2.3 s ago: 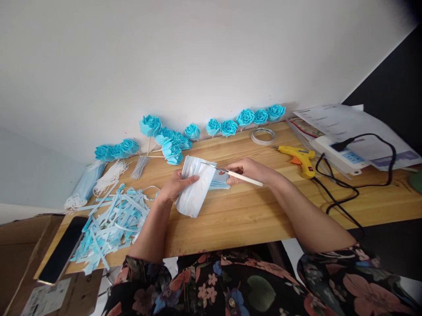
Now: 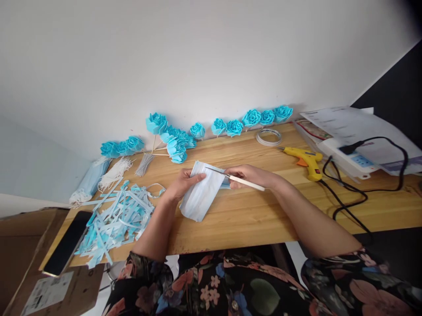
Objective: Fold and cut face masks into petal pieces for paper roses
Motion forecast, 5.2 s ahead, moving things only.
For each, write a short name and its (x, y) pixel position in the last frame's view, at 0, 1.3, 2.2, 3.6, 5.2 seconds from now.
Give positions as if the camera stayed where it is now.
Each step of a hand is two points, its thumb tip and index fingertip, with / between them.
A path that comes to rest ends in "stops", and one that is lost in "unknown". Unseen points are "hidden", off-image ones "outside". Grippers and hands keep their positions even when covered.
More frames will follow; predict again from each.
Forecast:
light blue face mask: (201, 191) (201, 195) (203, 197) (203, 200) (201, 161)
white-handled scissors: (234, 178) (233, 180) (232, 180) (230, 181) (239, 166)
left hand: (207, 176)/(204, 181) (207, 175)/(204, 183) (208, 177)/(205, 186) (210, 178)/(207, 188) (203, 164)/(203, 155)
right hand: (227, 187)/(223, 184) (227, 190)/(222, 185) (226, 191)/(220, 187) (224, 192)/(218, 187) (224, 166)/(227, 166)

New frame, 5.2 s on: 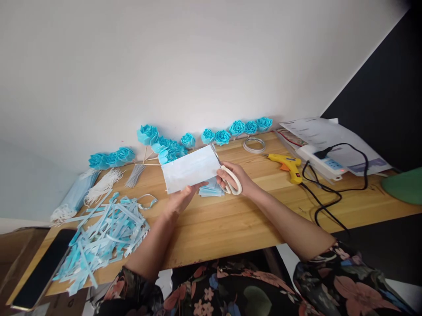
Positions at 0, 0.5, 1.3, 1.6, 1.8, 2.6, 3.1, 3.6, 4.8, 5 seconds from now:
light blue face mask: (191, 169) (181, 172) (182, 181) (183, 181) (184, 181) (172, 173) (170, 171) (163, 165) (168, 165) (168, 165)
white-handled scissors: (227, 173) (218, 181) (215, 182) (216, 182) (216, 182) (214, 183) (213, 184) (215, 188) stops
left hand: (193, 173)/(193, 164) (186, 173)/(187, 161) (191, 174)/(191, 171) (193, 175)/(194, 173) (194, 175)/(195, 175) (184, 170)/(179, 163) (185, 172)/(182, 168) (179, 169)/(174, 160) (184, 172)/(182, 164) (184, 172)/(182, 164)
right hand: (213, 173)/(216, 174) (207, 186)/(208, 182) (206, 185)/(204, 182) (206, 184)/(206, 182) (204, 185)/(206, 182) (203, 188)/(201, 182) (203, 189)/(201, 184) (206, 194)/(200, 187) stops

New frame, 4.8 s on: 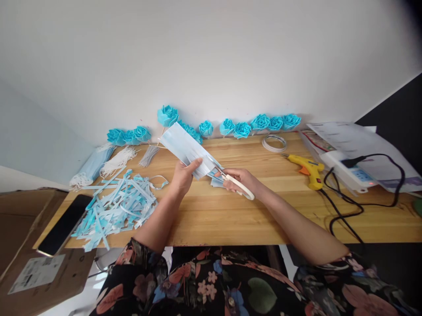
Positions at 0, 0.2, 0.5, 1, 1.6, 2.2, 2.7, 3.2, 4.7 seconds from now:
light blue face mask: (187, 149) (187, 149) (187, 150) (187, 150) (195, 153) (194, 153) (194, 152) (197, 154) (202, 158)
left hand: (203, 158)/(200, 151) (203, 158)/(200, 151) (202, 158)/(199, 151) (203, 158)/(200, 150) (209, 163)/(208, 155) (208, 162)/(207, 156) (205, 159)/(205, 154) (206, 159)/(205, 156) (213, 164)/(211, 161)
right hand: (220, 184)/(214, 177) (221, 186)/(214, 177) (220, 185)/(213, 177) (220, 185)/(213, 178) (221, 183)/(215, 179) (220, 184)/(215, 177) (220, 183)/(215, 167) (221, 182)/(222, 154) (221, 181)/(222, 154)

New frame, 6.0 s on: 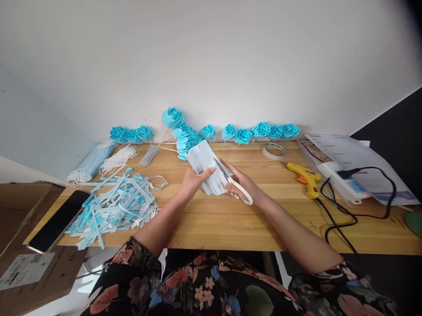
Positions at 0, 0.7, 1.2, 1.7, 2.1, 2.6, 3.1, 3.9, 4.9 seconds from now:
light blue face mask: (207, 168) (207, 167) (206, 169) (212, 173) (212, 173) (211, 173) (211, 176) (214, 177) (216, 183)

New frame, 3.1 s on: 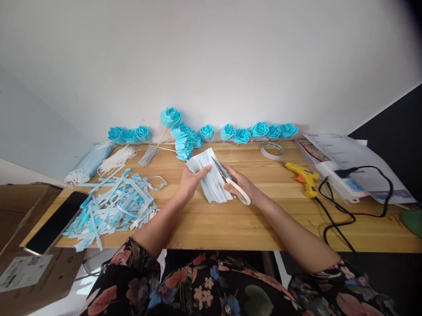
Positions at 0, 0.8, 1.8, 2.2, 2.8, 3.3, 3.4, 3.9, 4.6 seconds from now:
light blue face mask: (210, 176) (213, 177) (215, 183) (215, 183) (215, 183) (216, 188) (216, 188) (217, 187) (213, 186)
white-handled scissors: (230, 182) (231, 181) (230, 180) (230, 181) (230, 180) (231, 180) (231, 180) (231, 179) (243, 167)
left hand: (212, 165)/(208, 162) (215, 167)/(211, 164) (216, 169)/(214, 169) (216, 169)/(213, 169) (216, 169)/(213, 170) (220, 173)/(216, 173) (220, 173)/(216, 174) (220, 173)/(216, 173) (212, 166)/(211, 166)
right hand: (223, 187)/(217, 161) (222, 185)/(219, 160) (223, 184)/(218, 161) (223, 184)/(218, 161) (222, 185)/(219, 161) (224, 184)/(218, 162) (224, 184)/(218, 161) (223, 183)/(219, 161) (246, 161)/(228, 158)

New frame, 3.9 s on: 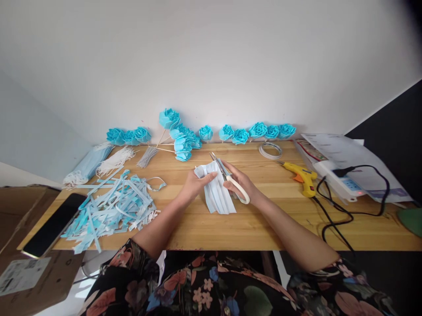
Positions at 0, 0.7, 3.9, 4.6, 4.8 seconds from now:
light blue face mask: (216, 188) (212, 187) hidden (217, 174) (216, 171)
white-handled scissors: (230, 179) (243, 167) (256, 170) (274, 181) (274, 181)
left hand: (219, 173)/(215, 174) (211, 166)/(209, 166) unknown
right hand: (222, 183)/(218, 161) (245, 162)/(226, 158) (250, 167)/(250, 158) (225, 174)/(230, 178) (227, 170)/(231, 175)

